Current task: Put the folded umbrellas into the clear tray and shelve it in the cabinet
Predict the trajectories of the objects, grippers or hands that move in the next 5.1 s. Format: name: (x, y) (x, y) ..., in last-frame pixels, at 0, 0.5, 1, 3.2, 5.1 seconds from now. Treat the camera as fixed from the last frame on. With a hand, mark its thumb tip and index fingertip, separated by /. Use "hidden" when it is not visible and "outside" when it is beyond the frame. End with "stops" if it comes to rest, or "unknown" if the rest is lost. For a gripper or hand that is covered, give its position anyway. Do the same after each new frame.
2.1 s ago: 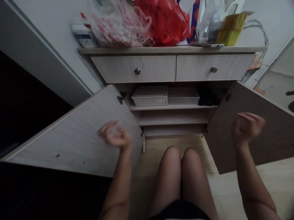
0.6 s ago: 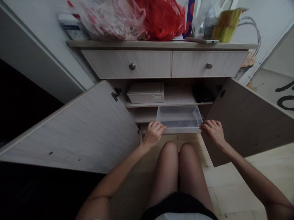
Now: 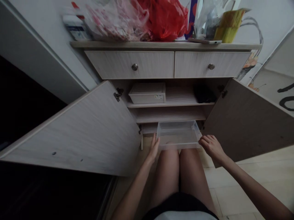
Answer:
blue folded umbrella: hidden (200, 92) (197, 95) (178, 127) (178, 127)
black patterned folded umbrella: hidden hidden hidden (203, 95) (179, 135)
right hand: (200, 143)/(200, 145) (198, 100)/(201, 97) (198, 101)/(199, 97) (205, 101)/(207, 99) (207, 101)/(210, 97)

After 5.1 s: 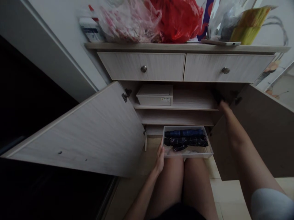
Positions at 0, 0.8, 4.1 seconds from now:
navy patterned folded umbrella: (218, 97) (203, 112) (187, 150)
left hand: (162, 146)/(165, 139) (163, 146)/(165, 139) (142, 99)/(144, 103)
right hand: (217, 106)/(221, 102) (217, 119)/(215, 117) (206, 136)/(199, 138)

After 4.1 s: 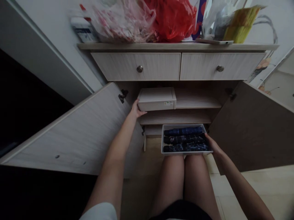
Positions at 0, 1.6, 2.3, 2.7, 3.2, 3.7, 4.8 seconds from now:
clear plastic tray: (186, 140) (199, 121) hidden hidden hidden hidden hidden
white plastic drawer case: (157, 99) (173, 117) (178, 111) (177, 102) (176, 100) (176, 100) (176, 92)
left hand: (138, 100)/(141, 104) (148, 119)/(151, 119) (157, 114)/(159, 114) (161, 105)/(161, 106) (166, 111)/(161, 104) (168, 116)/(164, 109) (171, 102)/(167, 96)
right hand: (203, 133)/(197, 135) (202, 110)/(195, 113) (203, 102)/(188, 107) unknown

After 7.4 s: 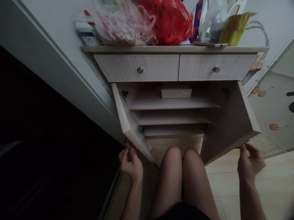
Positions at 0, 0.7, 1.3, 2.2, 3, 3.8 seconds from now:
light wood cabinet door: (131, 128) (150, 116) (150, 112) stops
light wood cabinet door: (229, 125) (207, 114) (204, 110) stops
left hand: (132, 148)/(131, 147) (168, 118)/(167, 119) (173, 109)/(173, 110) (173, 104)/(173, 104) (175, 105)/(173, 103) (168, 105)/(169, 100)
right hand: (242, 145)/(244, 144) (195, 118)/(196, 119) (184, 105)/(185, 107) (182, 99)/(183, 102) (181, 100)/(183, 99) (189, 105)/(187, 98)

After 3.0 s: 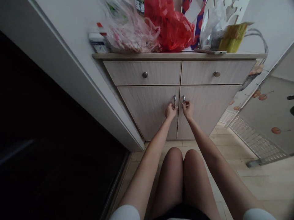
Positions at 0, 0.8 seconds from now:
left hand: (177, 107)/(175, 105) (170, 107)/(171, 103)
right hand: (183, 103)/(185, 102) (190, 108)/(189, 101)

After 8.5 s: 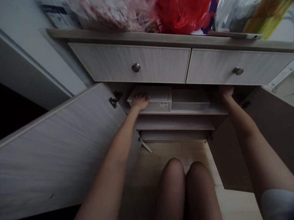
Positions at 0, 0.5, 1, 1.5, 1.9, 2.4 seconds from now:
left hand: (148, 97)/(146, 95) (148, 97)/(146, 95) (148, 97)/(146, 95) (149, 97)/(146, 95) (144, 96)/(141, 90) unknown

